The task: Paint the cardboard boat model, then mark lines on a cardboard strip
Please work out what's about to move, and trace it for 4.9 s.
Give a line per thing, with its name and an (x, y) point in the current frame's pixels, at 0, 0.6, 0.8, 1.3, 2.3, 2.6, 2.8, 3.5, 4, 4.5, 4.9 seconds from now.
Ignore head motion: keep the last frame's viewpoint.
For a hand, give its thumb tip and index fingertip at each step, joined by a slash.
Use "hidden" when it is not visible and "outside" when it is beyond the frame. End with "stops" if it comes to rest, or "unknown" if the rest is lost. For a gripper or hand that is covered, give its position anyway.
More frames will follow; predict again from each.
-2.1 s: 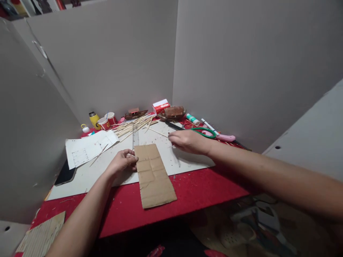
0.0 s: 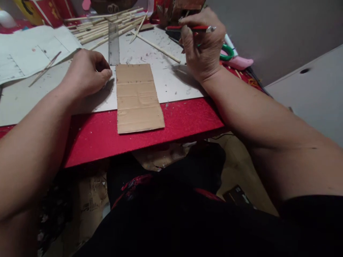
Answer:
red pencil: (192, 29) (188, 28) (186, 27) (186, 24) (183, 25) (186, 17) (189, 11) (204, 0) outside outside outside
clear plastic ruler: (114, 43) (114, 43) (114, 43) (114, 43) (114, 43) (114, 43) (114, 43) (75, 9) (134, 9) (159, 16) (160, 24)
left hand: (108, 73)/(110, 76) (104, 76)/(108, 78) (97, 70)/(103, 74) (95, 70)/(99, 73) (96, 75)/(100, 75) (103, 61)/(98, 69) (113, 59)/(101, 56) (72, 13)/(73, 24) (121, 43)/(120, 59) (126, 34)/(127, 59) outside/(66, 48)
right hand: (185, 28)/(176, 27) (179, 30)/(172, 29) (178, 30)/(171, 27) (178, 26)/(170, 23) (177, 30)/(170, 25) (180, 22)/(172, 17) (183, 17)/(176, 10) (194, 3)/outside outside outside/(189, 7) outside

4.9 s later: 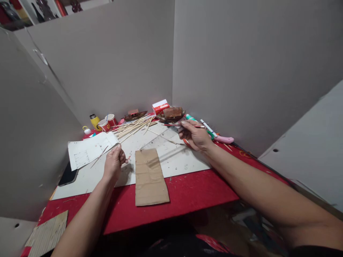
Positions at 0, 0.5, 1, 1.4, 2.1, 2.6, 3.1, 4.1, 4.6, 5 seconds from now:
red pencil: (185, 126) (185, 126) (185, 127) (185, 127) (187, 127) (190, 126) (191, 126) (186, 128) (178, 133) (182, 128)
clear plastic ruler: (161, 137) (164, 140) (164, 141) (165, 140) (165, 141) (167, 138) (167, 137) (164, 143) (158, 143) (141, 129)
left hand: (123, 144)/(118, 156) (118, 142)/(132, 150) (132, 151)/(129, 153) (127, 147)/(123, 154) (121, 146)/(115, 151) (114, 142)/(114, 151) (107, 140)/(115, 148) (118, 147)/(115, 146) (148, 150)/(146, 148) (142, 138)/(141, 141)
right hand: (180, 122)/(181, 125) (180, 122)/(180, 125) (180, 122)/(181, 125) (180, 122)/(181, 125) (179, 122)/(181, 125) (182, 120)/(187, 123) (182, 119)/(186, 122) (178, 124)/(182, 127) (173, 130)/(173, 134) (180, 124)/(178, 128)

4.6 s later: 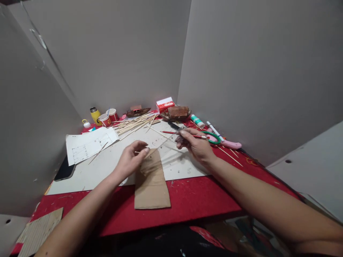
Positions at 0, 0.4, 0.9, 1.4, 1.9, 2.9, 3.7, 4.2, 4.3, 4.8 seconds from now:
brown cardboard strip: (151, 178) (151, 178) (151, 178) (151, 178) (151, 178) (151, 178) (169, 176) (176, 179) stops
red pencil: (185, 135) (191, 129) (182, 137) (184, 139) (182, 142) stops
clear plastic ruler: (163, 144) (145, 126) (130, 131) (129, 128) (124, 144) (113, 152) (113, 158) (113, 157) (113, 155) (114, 152)
left hand: (151, 151)/(149, 148) (145, 137)/(144, 140) (129, 133)/(131, 138) (132, 136)/(129, 134) (121, 149)/(123, 145) (111, 156)/(109, 150) (169, 187)/(156, 161) (113, 156)/(106, 153) (111, 156)/(107, 157) (114, 156)/(111, 156)
right hand: (180, 132)/(179, 135) (189, 126)/(185, 129) (179, 135)/(176, 141) (178, 141)/(175, 143) (176, 144)/(174, 145) (175, 146)/(172, 147) (174, 146)/(171, 147) (174, 146)/(170, 145) stops

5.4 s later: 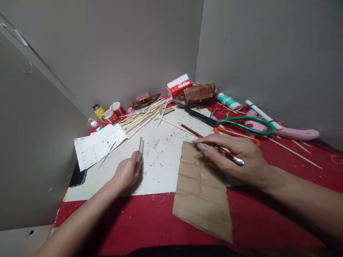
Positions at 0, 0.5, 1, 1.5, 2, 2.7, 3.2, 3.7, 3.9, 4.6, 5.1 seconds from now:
red pencil: (211, 143) (208, 144) (213, 142) (215, 141) (216, 139) (217, 137) (223, 135) (223, 133) (221, 134) (226, 133) (227, 133)
clear plastic ruler: (139, 156) (155, 155) (162, 149) (140, 151) (132, 160) (120, 174) stops
left hand: (139, 162)/(138, 155) (149, 164)/(148, 152) (159, 159)/(158, 147) (137, 157)/(139, 150) (154, 146)/(157, 145) (170, 134)/(172, 136) (168, 134)/(171, 134) (169, 134)/(169, 138) (168, 135)/(171, 138) (168, 133)/(169, 137) (162, 142)/(162, 134)
right hand: (202, 148)/(194, 146) (198, 147)/(191, 147) (202, 145)/(194, 145) (205, 144)/(196, 144) (205, 142)/(198, 142) (207, 139)/(199, 139) (211, 137)/(203, 136) (212, 135)/(204, 135) (210, 136)/(202, 135) (214, 135)/(204, 134) (214, 135)/(205, 135)

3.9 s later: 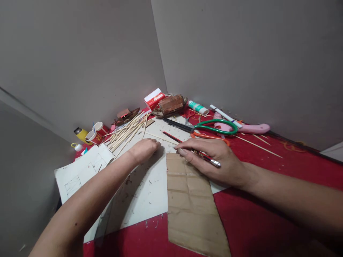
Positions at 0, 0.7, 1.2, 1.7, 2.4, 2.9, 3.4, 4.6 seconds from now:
red pencil: (191, 148) (194, 147) (194, 147) (194, 155) (195, 159) (191, 164) (190, 166) (190, 162)
clear plastic ruler: (108, 206) (108, 206) (108, 206) (108, 206) (108, 206) (108, 206) (108, 206) (114, 199)
left hand: (153, 149)/(156, 152) (152, 147)/(154, 151) (147, 159)/(147, 149) (160, 237)/(151, 192) outside/(158, 231) outside/(152, 231) outside/(111, 254) (100, 233)/(109, 218)
right hand: (183, 151)/(175, 152) (185, 150)/(176, 151) (185, 150)/(177, 152) (184, 158)/(177, 160) (184, 164)/(178, 162) (182, 168)/(178, 168) (182, 171)/(177, 168) (183, 166)/(174, 167)

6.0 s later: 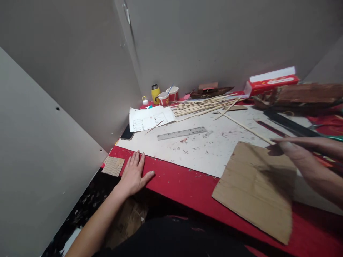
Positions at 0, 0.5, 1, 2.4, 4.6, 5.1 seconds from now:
brown cardboard strip: (259, 186) (259, 186) (259, 186) (259, 186) (254, 184) (258, 176)
red pencil: (303, 148) hidden hidden (305, 153) outside outside
small corrugated cardboard scraps: (113, 166) (112, 162) (148, 171) (130, 132) stops
left hand: (153, 172)/(144, 154) (141, 163)/(131, 152) (185, 206)/(175, 171) (163, 175)/(148, 155) (227, 159)/(224, 137) (265, 145)/(245, 146)

